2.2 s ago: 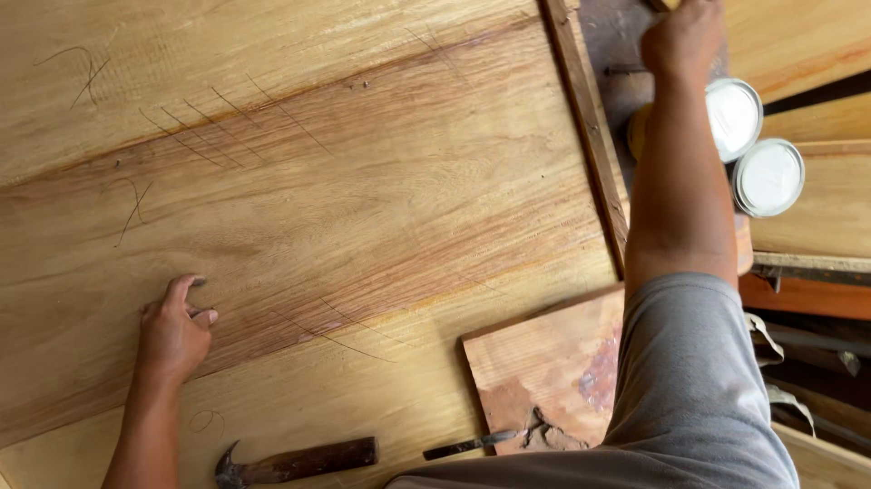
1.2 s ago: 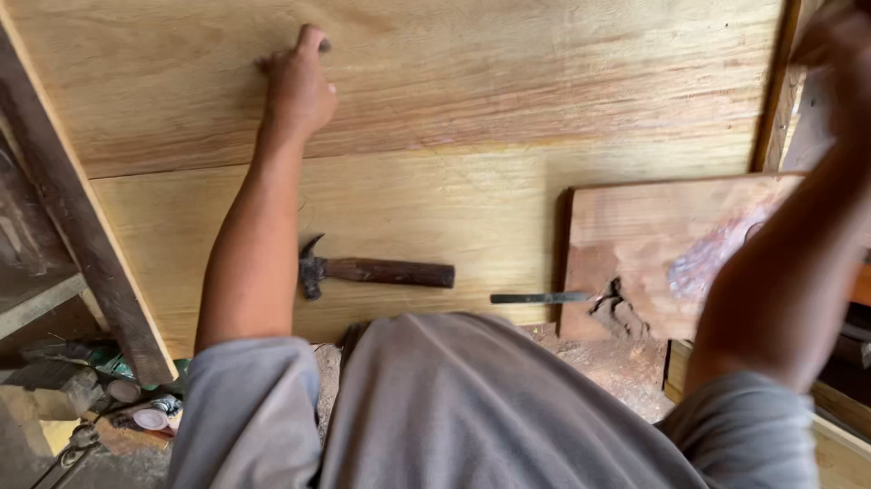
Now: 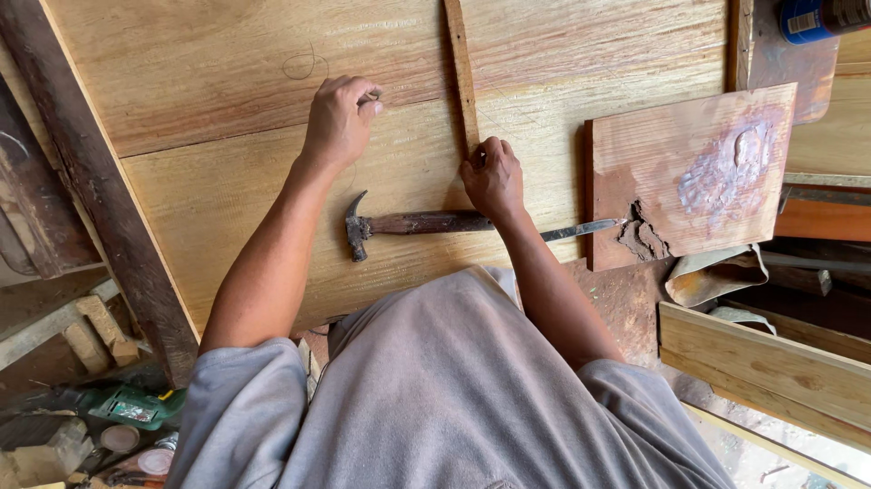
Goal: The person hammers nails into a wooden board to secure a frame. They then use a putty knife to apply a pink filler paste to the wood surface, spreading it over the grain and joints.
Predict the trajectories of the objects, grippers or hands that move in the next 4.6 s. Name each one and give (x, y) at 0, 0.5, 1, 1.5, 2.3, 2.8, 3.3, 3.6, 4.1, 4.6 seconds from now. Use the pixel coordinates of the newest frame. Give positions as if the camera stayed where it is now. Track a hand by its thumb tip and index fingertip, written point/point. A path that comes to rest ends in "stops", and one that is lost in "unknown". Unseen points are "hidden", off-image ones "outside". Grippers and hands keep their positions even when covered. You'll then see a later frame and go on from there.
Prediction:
claw hammer with wooden handle: (415, 221) (415, 221) (401, 242) (529, 71) (521, 53) (512, 49) (511, 44) (513, 49) (472, 49) (525, 149)
short narrow wooden strip: (460, 71) (456, 79) (448, 99) stops
small metal nail: (369, 98) (417, 66) (437, 22) (438, 36) hidden hidden hidden hidden hidden hidden
left hand: (381, 105)/(378, 96) (424, 70)/(421, 67) (445, 26)/(440, 25) (447, 36)/outside (458, 69)/outside (459, 83)/outside (458, 83)/outside (458, 80)/outside (447, 77)/outside (443, 75)/outside
right hand: (469, 163)/(480, 159) (464, 163)/(480, 149) (436, 266)/(432, 244) (517, 125)/(542, 87) (524, 95)/(542, 39) (526, 92)/(538, 34) (519, 74)/(524, 26) (514, 74)/(513, 28) (495, 99)/(502, 32) (512, 194)/(540, 138)

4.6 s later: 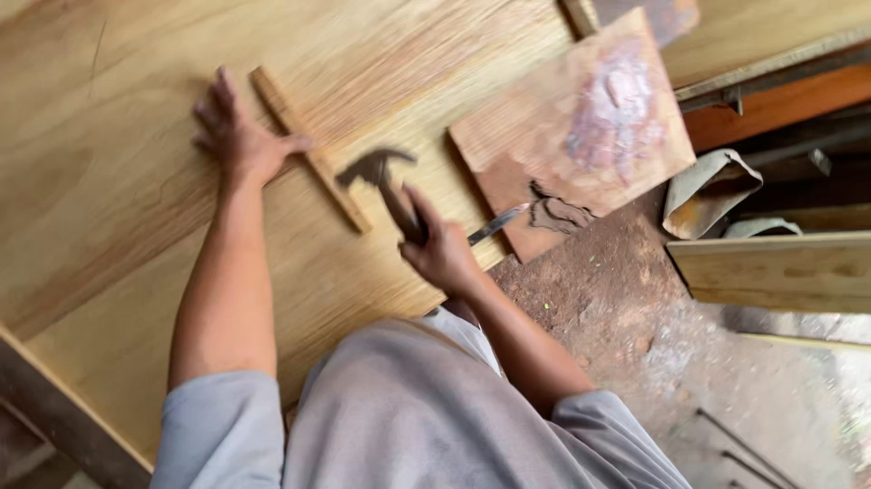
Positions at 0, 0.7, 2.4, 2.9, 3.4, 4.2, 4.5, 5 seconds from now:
claw hammer with wooden handle: (395, 201) (774, 231) hidden hidden hidden (491, 148) (550, 79) (524, 77)
small bunch of nails: hidden hidden hidden hidden hidden (304, 149) (282, 138) (283, 53)
left hand: (311, 141)/(214, 69) (397, 247)/(383, 227) (398, 410)/(393, 407) (412, 394)/(407, 396) (390, 400)/(390, 399) (297, 153)/(296, 159) (271, 139)/(271, 143) (280, 60)/(276, 59)
right hand: (405, 244)/(410, 182) (755, 248)/(765, 213) unknown

